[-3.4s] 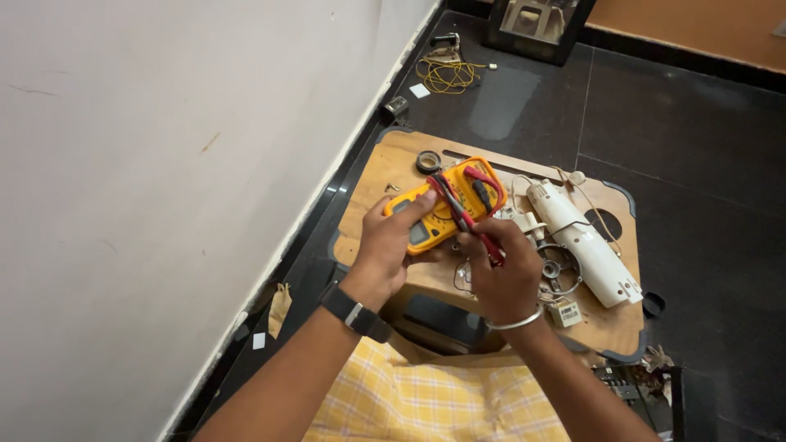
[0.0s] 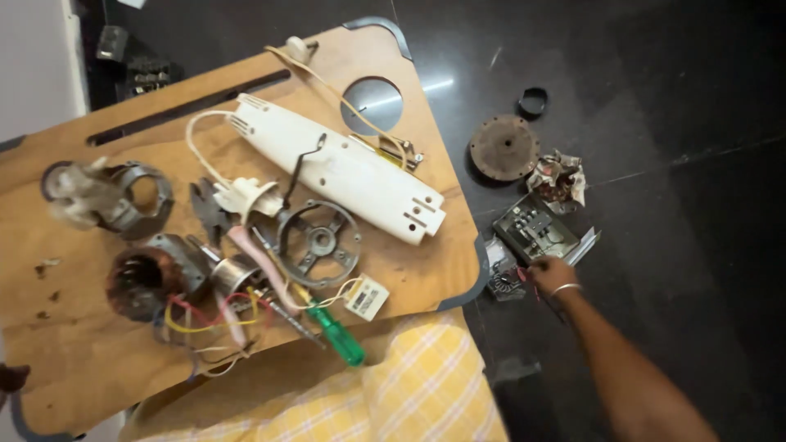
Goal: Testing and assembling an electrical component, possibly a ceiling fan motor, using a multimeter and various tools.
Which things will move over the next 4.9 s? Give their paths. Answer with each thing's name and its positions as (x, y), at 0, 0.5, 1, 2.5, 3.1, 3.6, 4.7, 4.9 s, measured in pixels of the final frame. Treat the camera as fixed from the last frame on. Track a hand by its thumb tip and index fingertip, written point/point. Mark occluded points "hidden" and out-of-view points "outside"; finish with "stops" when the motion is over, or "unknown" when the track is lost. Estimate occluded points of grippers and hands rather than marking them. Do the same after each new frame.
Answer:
black analog multimeter: (501, 268) (508, 279) (497, 253) hidden outside outside outside outside
red test probe with lead: hidden hidden hidden hidden outside (190, 319) hidden (52, 347)
right hand: (528, 267)/(531, 261) (513, 287)/(524, 265) (495, 273)/(506, 243) unknown

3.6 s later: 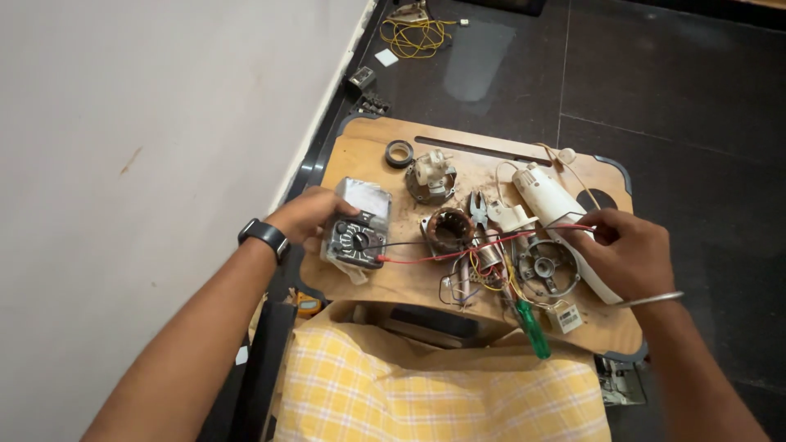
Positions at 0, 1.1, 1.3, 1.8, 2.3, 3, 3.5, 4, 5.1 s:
black analog multimeter: (359, 223) (351, 219) (351, 219) (363, 185) (386, 231) (366, 224) stops
red test probe with lead: (587, 228) (586, 227) (595, 213) (594, 227) (594, 229) (578, 232) (440, 237) (410, 204) (427, 196)
black test probe with lead: hidden (597, 232) (602, 221) (601, 232) (600, 234) (514, 251) (451, 263) (466, 235) (546, 239)
left hand: (355, 209)/(353, 212) (431, 197)/(431, 212) (406, 183)/(396, 205) (381, 185)/(338, 156) (401, 240)/(376, 197) (461, 221)/(441, 209) (453, 235)/(462, 257) (412, 189)/(431, 203) (433, 200)/(441, 212)
right hand: (563, 233)/(579, 228) (557, 220)/(564, 219) (574, 209)/(571, 221) (571, 219)/(567, 226) (570, 223)/(568, 227) (498, 293)/(521, 287) (441, 333)/(433, 312) (492, 281)/(465, 269) (533, 258)/(534, 269)

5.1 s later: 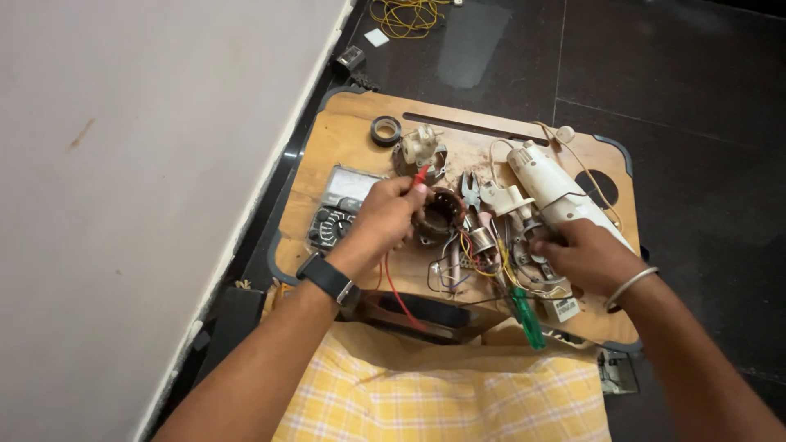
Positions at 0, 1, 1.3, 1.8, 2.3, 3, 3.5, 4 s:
red test probe with lead: (418, 182) (451, 247) (454, 225) (430, 215) (447, 211) (454, 219) (437, 203) (424, 202)
black test probe with lead: (547, 228) (480, 238) (512, 232) (499, 206) (513, 213) (501, 207) (527, 207) (545, 192)
left hand: (424, 186)/(433, 200) (458, 263)/(442, 274) (467, 249)/(446, 260) (455, 216)/(442, 242) (460, 228)/(439, 222) (482, 233)/(478, 214) (470, 214)/(474, 214) (453, 220)/(465, 217)
right hand: (532, 249)/(533, 260) (469, 265)/(462, 263) (492, 264)/(478, 241) (513, 221)/(474, 207) (478, 231)/(478, 211) (494, 221)/(481, 199) (502, 209)/(499, 200) (514, 220)/(502, 198)

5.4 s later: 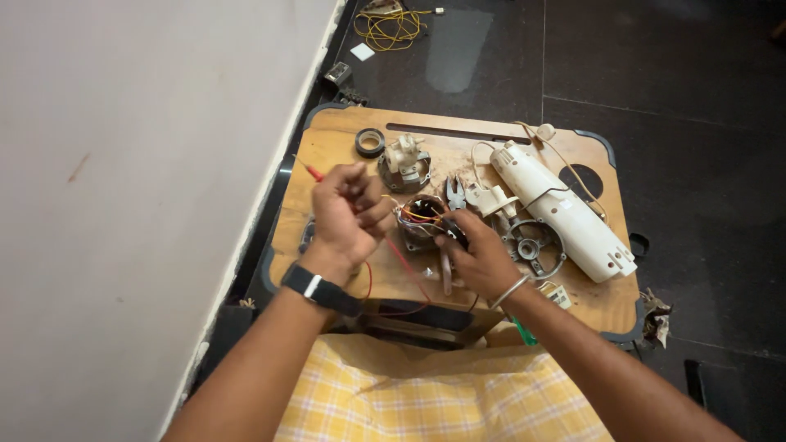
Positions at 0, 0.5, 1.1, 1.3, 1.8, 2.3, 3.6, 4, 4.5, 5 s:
red test probe with lead: (319, 178) (342, 174) (420, 201) (436, 220) (452, 205) (452, 205) (449, 203) (452, 207) (434, 197) (426, 187)
black test probe with lead: (456, 233) (424, 227) (477, 194) (486, 189) (491, 178) (510, 179) (496, 217) (530, 202) (659, 144) (519, 200)
copper-wound motor stator with colored wires: (422, 221) (426, 211) (442, 222) (422, 220) (415, 217) (415, 218) (414, 216) (410, 217) (407, 216) (418, 218)
left hand: (355, 161)/(347, 192) (374, 165)/(366, 190) (445, 212)/(443, 187) (461, 230)/(460, 210) (467, 211)/(472, 217) (468, 215)/(470, 222) (467, 208)/(469, 218) (470, 213)/(469, 217) (455, 205)/(462, 212) (456, 192)/(459, 194)
right hand: (437, 241)/(438, 221) (418, 231)/(424, 212) (455, 203)/(450, 201) (464, 199)/(460, 193) (476, 180)/(475, 199) (491, 186)/(478, 191) (550, 186)/(538, 219) (506, 198)/(513, 219) (604, 148)/(609, 162) (487, 202)/(484, 204)

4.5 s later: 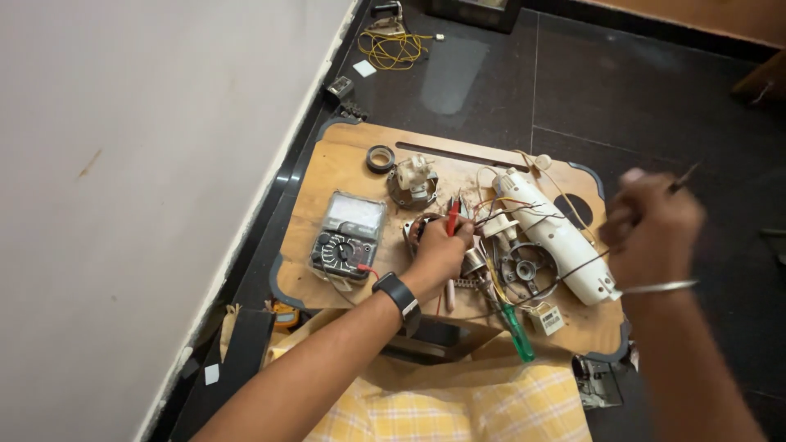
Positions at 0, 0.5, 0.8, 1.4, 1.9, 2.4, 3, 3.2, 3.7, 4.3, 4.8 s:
red test probe with lead: (453, 217) (450, 207) (434, 195) (466, 219) (443, 190) (443, 190) (459, 203) (465, 202) (465, 215) (460, 230) (473, 235)
black test probe with lead: (674, 187) (538, 227) (541, 235) (535, 231) (527, 238) (551, 198) (528, 214) (535, 214) (537, 223) (532, 224) (523, 227)
copper-wound motor stator with colored wires: (426, 233) (440, 237) (450, 239) (450, 240) (449, 241) (449, 246) hidden hidden hidden (438, 238) (438, 238)
left hand: (473, 227)/(478, 233) (480, 214)/(480, 217) (466, 198)/(467, 197) (495, 239)/(478, 232) (465, 189)/(477, 188) (464, 188)/(475, 191) (490, 219)/(491, 228) (488, 204)/(481, 212) (482, 213)/(482, 204) (481, 223)/(482, 221) (488, 232)/(475, 212)
right hand: (624, 186)/(628, 199) (507, 226)/(503, 228) (550, 217)/(545, 217) (497, 220)/(497, 218) (499, 238)/(490, 232) (558, 189)/(536, 193) (502, 215)/(496, 209) (508, 212)/(507, 210) (501, 214)/(498, 208) (491, 223)/(496, 209) (492, 222)/(488, 220)

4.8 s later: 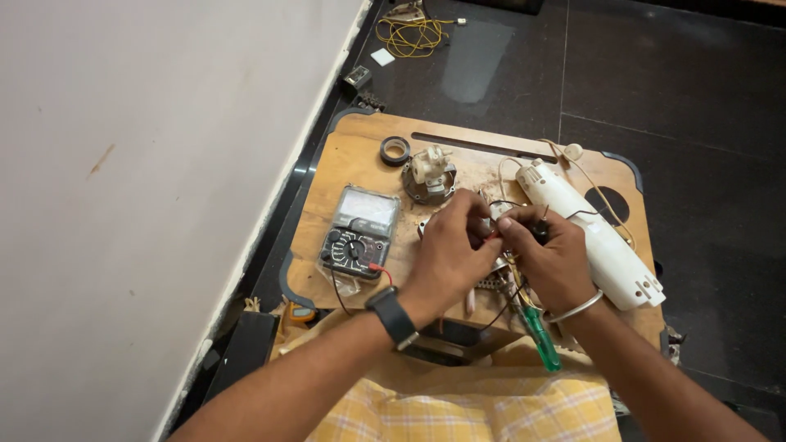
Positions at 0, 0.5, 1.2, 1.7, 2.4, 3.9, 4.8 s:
red test probe with lead: (484, 239) (469, 260) stops
black test probe with lead: (540, 230) (535, 230) (533, 231) (532, 231) (524, 232) (518, 236) (517, 235)
clear plastic film piece: hidden (371, 211) (329, 213) (320, 220) (401, 222) (323, 132) hidden
left hand: (500, 237)/(486, 214) (364, 235)/(347, 205) (331, 207)/(323, 210) (314, 222)/(303, 227) (392, 236)/(376, 233) (318, 129)/(302, 136) (337, 152)/(338, 147)
right hand: (505, 224)/(501, 221) (502, 226)/(499, 225) (500, 228)/(497, 226) (499, 228)/(497, 228) (494, 229)/(493, 230) (488, 233)/(487, 230) (486, 232)/(485, 232)

